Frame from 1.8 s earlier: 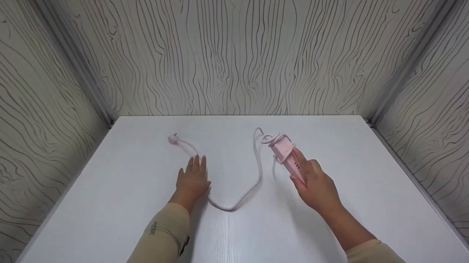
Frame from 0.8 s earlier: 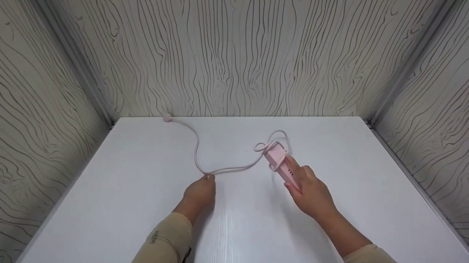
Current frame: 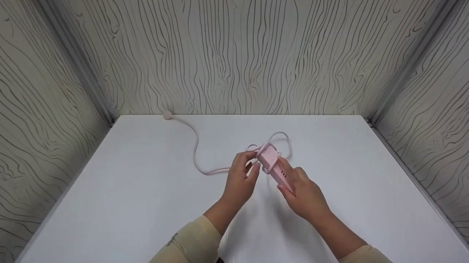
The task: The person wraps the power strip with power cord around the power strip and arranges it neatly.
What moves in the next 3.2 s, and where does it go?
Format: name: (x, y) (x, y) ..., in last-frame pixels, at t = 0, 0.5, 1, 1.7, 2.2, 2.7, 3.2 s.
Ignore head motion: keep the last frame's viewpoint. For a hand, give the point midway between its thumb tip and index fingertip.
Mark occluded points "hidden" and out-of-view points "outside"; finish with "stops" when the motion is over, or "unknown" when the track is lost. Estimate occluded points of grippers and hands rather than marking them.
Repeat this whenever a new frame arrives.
pink power strip with cord: (277, 169) (276, 171) (274, 175) (272, 175) (273, 177) (272, 179) (267, 176)

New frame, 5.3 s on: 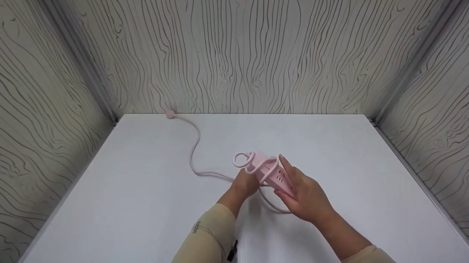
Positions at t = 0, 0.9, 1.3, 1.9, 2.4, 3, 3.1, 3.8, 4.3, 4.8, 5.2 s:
pink power strip with cord: (273, 175) (294, 160) (289, 165) (277, 186) (265, 207) (261, 207) (260, 205) (264, 186) (267, 174) (267, 172) (274, 155)
left hand: (270, 177) (266, 187) (261, 189) (272, 189) (272, 185) (272, 185) (270, 185) (261, 177) (253, 173) (253, 181) (262, 185)
right hand: (284, 180) (305, 167) (301, 178) (290, 195) (279, 211) (273, 211) (272, 210) (273, 192) (276, 179) (275, 177) (283, 162)

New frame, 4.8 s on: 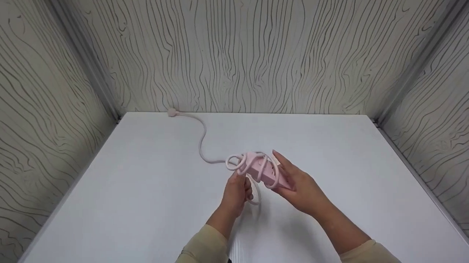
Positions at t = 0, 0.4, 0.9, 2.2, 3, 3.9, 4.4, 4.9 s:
pink power strip with cord: (269, 171) (277, 154) (287, 151) (286, 157) (280, 182) (272, 201) (270, 191) (267, 180)
left hand: (255, 180) (264, 184) (264, 187) (289, 222) (280, 201) (273, 175) (272, 178) unknown
right hand: (278, 176) (286, 161) (298, 158) (298, 165) (292, 187) (283, 205) (279, 196) (277, 188)

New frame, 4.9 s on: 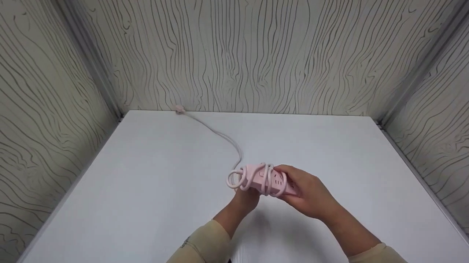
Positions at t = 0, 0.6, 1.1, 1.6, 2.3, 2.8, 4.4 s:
pink power strip with cord: (270, 180) (275, 163) (282, 159) (285, 161) (281, 185) (271, 203) (265, 189)
right hand: (280, 188) (286, 173) (294, 168) (300, 170) (297, 191) (286, 209) (273, 194)

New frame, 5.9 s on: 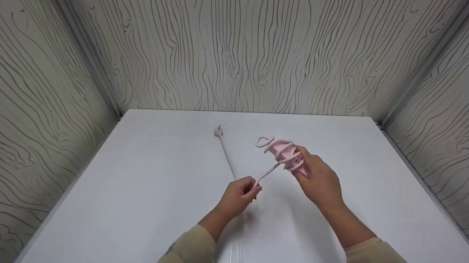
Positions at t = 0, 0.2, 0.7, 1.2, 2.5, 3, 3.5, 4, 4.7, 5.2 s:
pink power strip with cord: (289, 156) (289, 155) (289, 160) (286, 169) (269, 196) (270, 185) (262, 180) (270, 166) (287, 158) (285, 166)
left hand: (267, 195) (268, 196) (269, 200) (269, 190) (274, 175) unknown
right hand: (300, 164) (300, 164) (300, 168) (297, 177) (277, 200) (277, 191) (270, 186) (280, 174) (300, 167) (300, 180)

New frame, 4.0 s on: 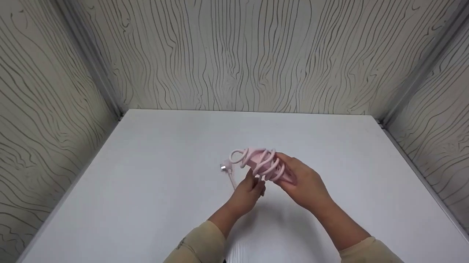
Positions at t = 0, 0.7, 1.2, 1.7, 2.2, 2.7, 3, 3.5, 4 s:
pink power strip with cord: (270, 166) (288, 157) (286, 165) (284, 171) (286, 163) (291, 160) (282, 172) (270, 203) (266, 212)
left hand: (270, 183) (266, 194) (267, 194) (265, 194) (269, 197) (268, 197) (271, 196) (278, 200) (279, 198)
right hand: (280, 173) (301, 166) (300, 179) (300, 185) (301, 179) (307, 177) (299, 185) (287, 202) (282, 213)

